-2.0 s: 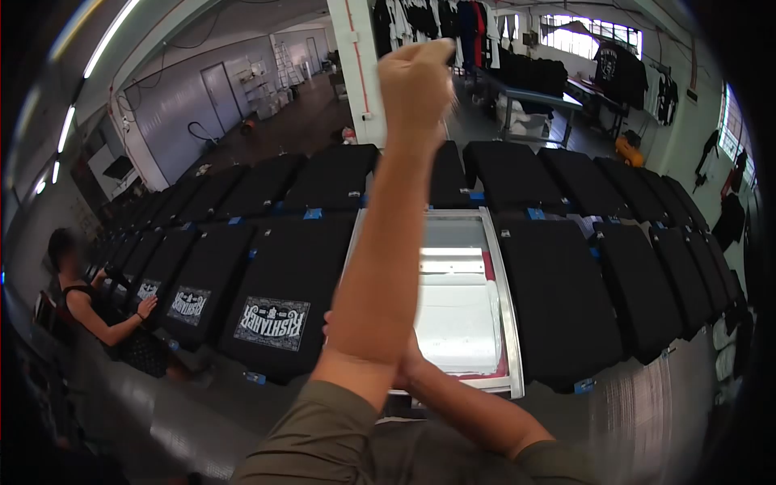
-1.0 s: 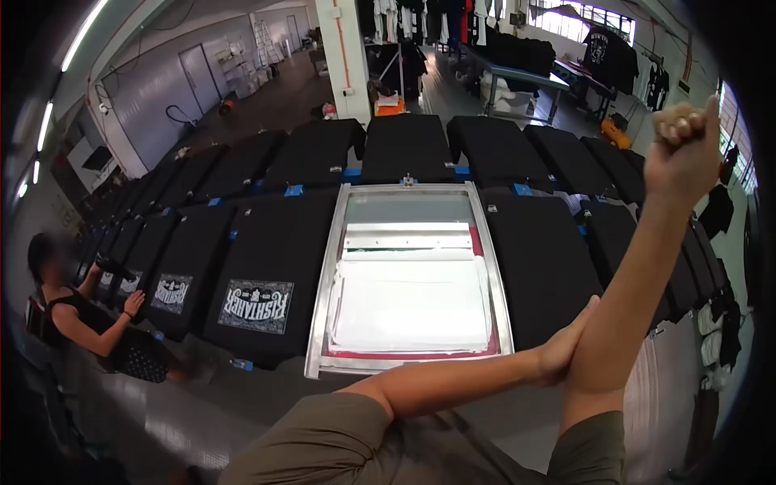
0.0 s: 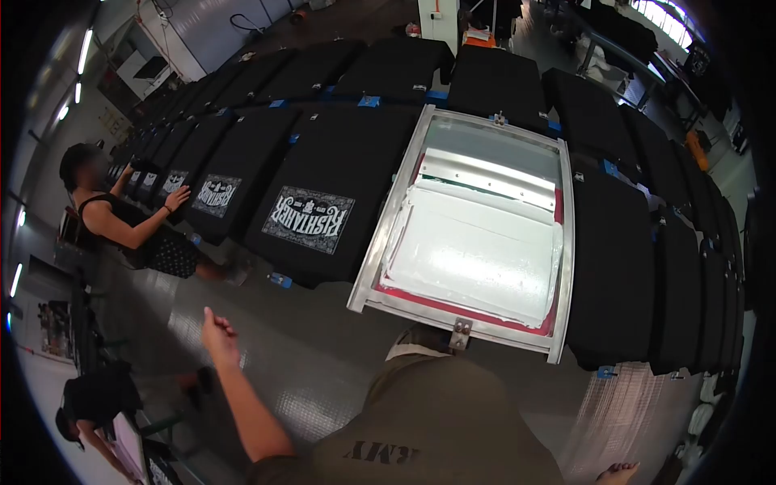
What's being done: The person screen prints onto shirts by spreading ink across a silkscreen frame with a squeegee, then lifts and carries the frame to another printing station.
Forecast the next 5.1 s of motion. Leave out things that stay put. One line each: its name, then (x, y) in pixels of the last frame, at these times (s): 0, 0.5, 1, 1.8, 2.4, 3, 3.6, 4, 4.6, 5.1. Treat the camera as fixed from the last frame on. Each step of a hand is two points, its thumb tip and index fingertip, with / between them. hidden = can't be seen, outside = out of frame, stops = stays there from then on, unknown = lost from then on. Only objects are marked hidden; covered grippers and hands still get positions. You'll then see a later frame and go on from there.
left hand: (208, 302)/(219, 316) (54, 158)/(82, 163) (307, 286)/(295, 292) (371, 195)/(370, 197) (442, 159)/(504, 194) (481, 276)/(478, 278) (472, 297)/(469, 284) (519, 296)/(561, 331) (459, 168)/(456, 149) (434, 169)/(442, 150)
right hand: (643, 461)/(636, 459) (498, 364)/(495, 370) (458, 344)/(456, 350) (510, 330)/(504, 339) (545, 345)/(536, 325) (530, 372)/(525, 357) (527, 384)/(524, 369) (433, 359)/(445, 321) (520, 368)/(478, 339) (548, 207)/(556, 178)

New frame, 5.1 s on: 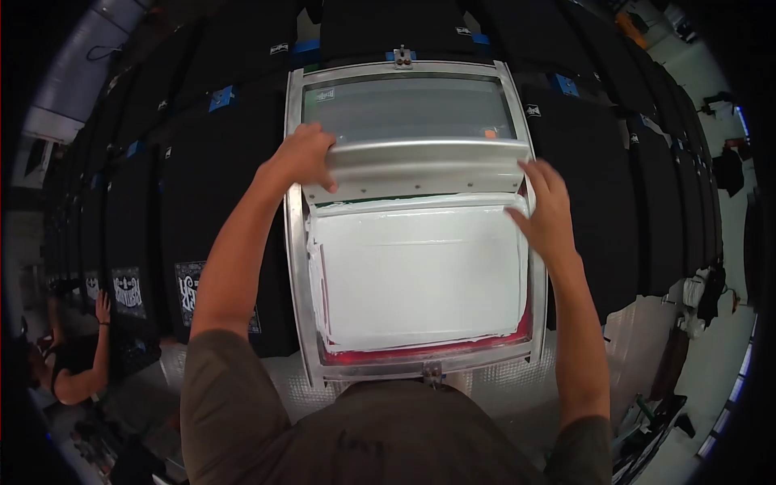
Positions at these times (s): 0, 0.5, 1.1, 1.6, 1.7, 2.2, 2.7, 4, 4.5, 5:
long metal squeegee: (418, 164) (423, 226) (429, 341) (427, 362) (427, 359) (430, 344) (433, 235) (444, 180) (431, 354) (437, 243)
left hand: (326, 188)/(329, 150) (318, 242)/(331, 229) (327, 363)/(340, 353) (329, 379)/(335, 372) (333, 368)/(338, 362) (321, 361)/(324, 361) (339, 261)/(328, 250) (427, 206)/(418, 187) (411, 364)/(422, 354) (416, 253)/(427, 240)
right hand: (513, 206)/(523, 165) (523, 234)/(515, 219) (529, 343)/(524, 330) (523, 355)/(520, 353) (522, 348)/(518, 349) (536, 336)/(528, 331) (529, 254)/(532, 240) (432, 391)/(426, 387) stops

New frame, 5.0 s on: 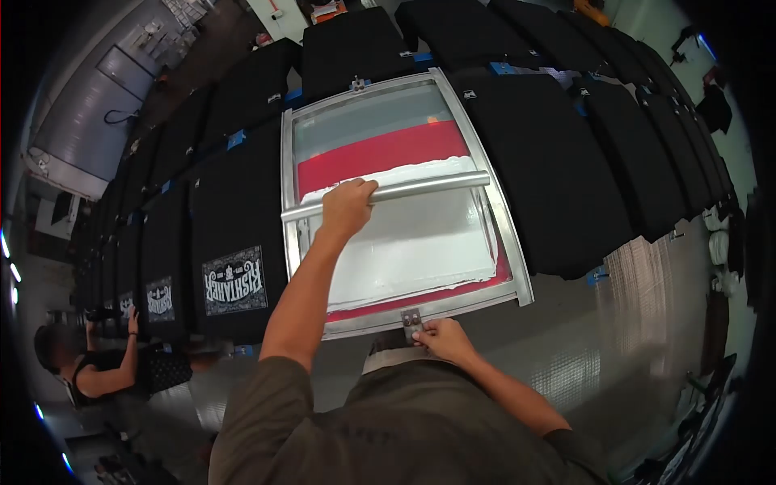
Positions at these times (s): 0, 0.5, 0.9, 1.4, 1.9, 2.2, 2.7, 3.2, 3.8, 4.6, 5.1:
long metal squeegee: (388, 194) (401, 277) (397, 288) (383, 197) (396, 265) (388, 232) (387, 207) (385, 178) (393, 199) (385, 182) (383, 192)
left hand: (368, 199)/(375, 187) (372, 283)/(382, 274) (354, 300)/(359, 287) (313, 218)/(309, 215) (317, 288)/(318, 281) (312, 254)/(305, 251) (314, 230)/(312, 222) (380, 191)/(377, 173) (376, 208)/(381, 197) (373, 197)/(375, 177) (292, 221)/(285, 211)
right hand: (415, 335)/(418, 338) (422, 344)/(433, 333) (485, 279)/(481, 260) (467, 190)/(464, 177) (490, 245)/(483, 244) (482, 220)/(477, 205) (470, 192)/(465, 180) (500, 222)/(502, 217) (410, 334)/(412, 338) (416, 342)/(423, 341) (523, 242)/(524, 251)

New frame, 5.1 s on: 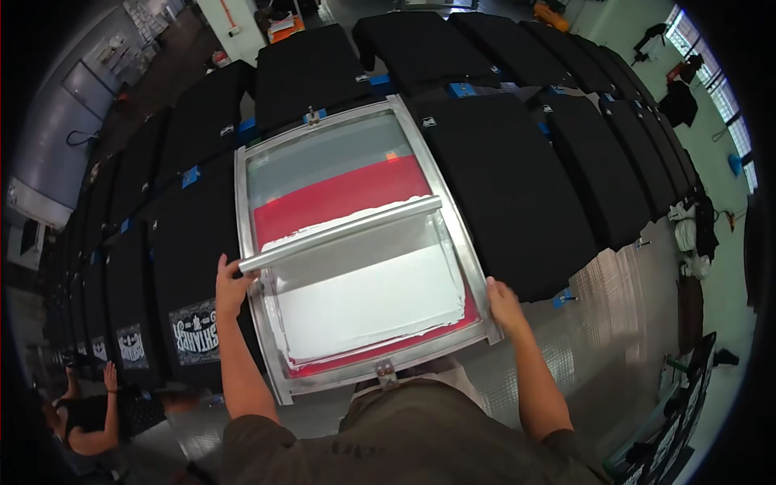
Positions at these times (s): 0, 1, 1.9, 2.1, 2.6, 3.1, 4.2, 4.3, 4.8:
aluminium silkscreen frame with red mesh: (354, 240) (513, 189) stops
long metal squeegee: (343, 235) (523, 170) (525, 169) (526, 170) (529, 167) (527, 170) (572, 273) (566, 266) (574, 270)
left hand: (253, 273)/(246, 261) (472, 186)/(459, 181) (478, 187)/(451, 189) (479, 185)/(452, 184) (481, 183)/(455, 183) (478, 188)/(453, 185) (521, 307)/(525, 298) (516, 296)/(521, 287) (525, 307)/(529, 298)
right hand: (488, 280)/(489, 285) (613, 225)/(604, 237) (592, 301)/(586, 316) (582, 307)/(575, 316) (568, 298)/(566, 302) (569, 295)/(566, 302) (609, 254)/(607, 248) (602, 244)/(601, 241) (611, 252)/(608, 247)

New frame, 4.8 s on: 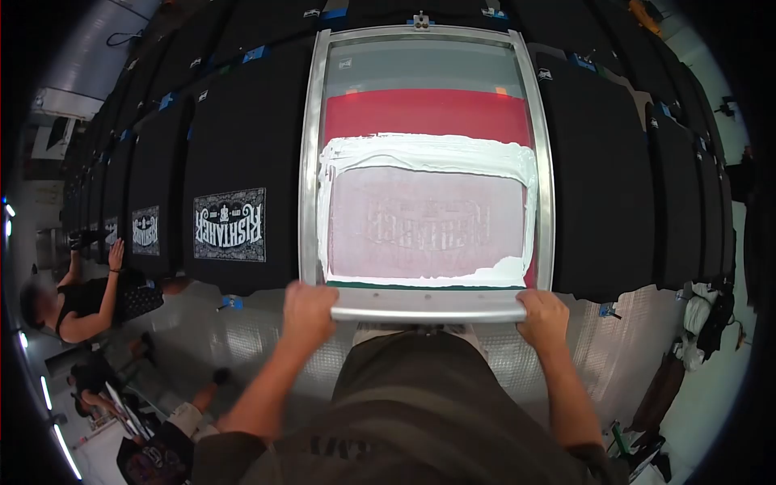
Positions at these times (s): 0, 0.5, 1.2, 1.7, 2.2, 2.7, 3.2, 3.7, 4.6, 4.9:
long metal squeegee: (428, 304) (430, 256) (430, 158) (437, 152) (430, 302) (430, 230) (427, 300) (429, 221) (431, 224) (429, 261)
left hand: (327, 311)/(332, 304) (325, 257)/(328, 251) (415, 168)/(423, 149) (427, 162)/(431, 144) (408, 308)/(421, 298) (411, 228)/(426, 221) (403, 300)/(422, 286) (327, 225)/(330, 223) (325, 228)/(321, 220) (329, 267)/(331, 261)
right hand: (526, 308)/(521, 299) (531, 265)/(530, 252) (522, 172)/(539, 150) (423, 332)/(424, 333) (423, 332)/(423, 330) (423, 331)/(422, 330) (515, 302)/(527, 281) (528, 225)/(521, 222) (535, 237)/(533, 219) (529, 264)/(524, 257)

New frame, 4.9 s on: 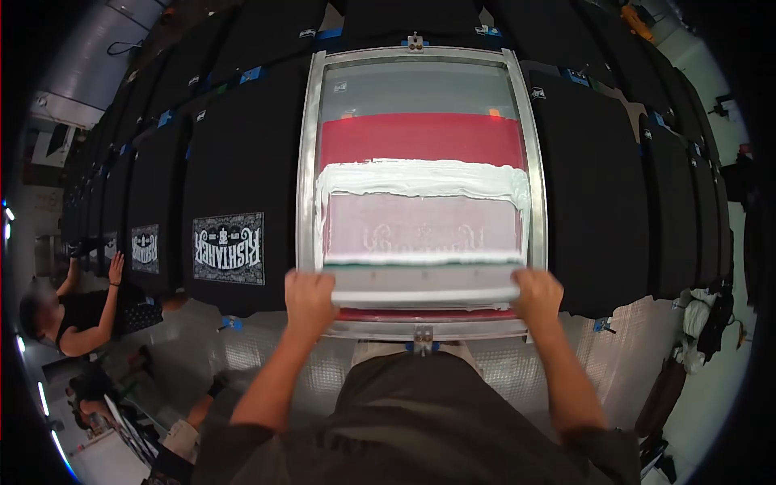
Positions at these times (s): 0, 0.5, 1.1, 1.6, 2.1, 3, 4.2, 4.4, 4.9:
aluminium silkscreen frame with red mesh: (421, 183) (421, 183) (423, 184) (426, 185) (434, 195) (609, 227) (623, 211) stops
long metal squeegee: (423, 286) (429, 181) (428, 208) (429, 297) (436, 176) (585, 198) (631, 189) stops
left hand: (327, 292)/(328, 287) (417, 185)/(413, 168) (410, 210)/(420, 197) (407, 304)/(416, 292) (335, 190)/(340, 160) (528, 197)/(518, 182) (588, 188)/(571, 163) (590, 187)/(574, 161) (595, 190)/(580, 164)
right hand: (522, 286)/(517, 279) (506, 217)/(527, 197) (419, 352)/(420, 351) (418, 354)/(418, 350) (497, 338)/(498, 330) (652, 305)/(637, 312) (613, 334)/(605, 336) (608, 332)/(604, 335) (604, 333)/(599, 335)

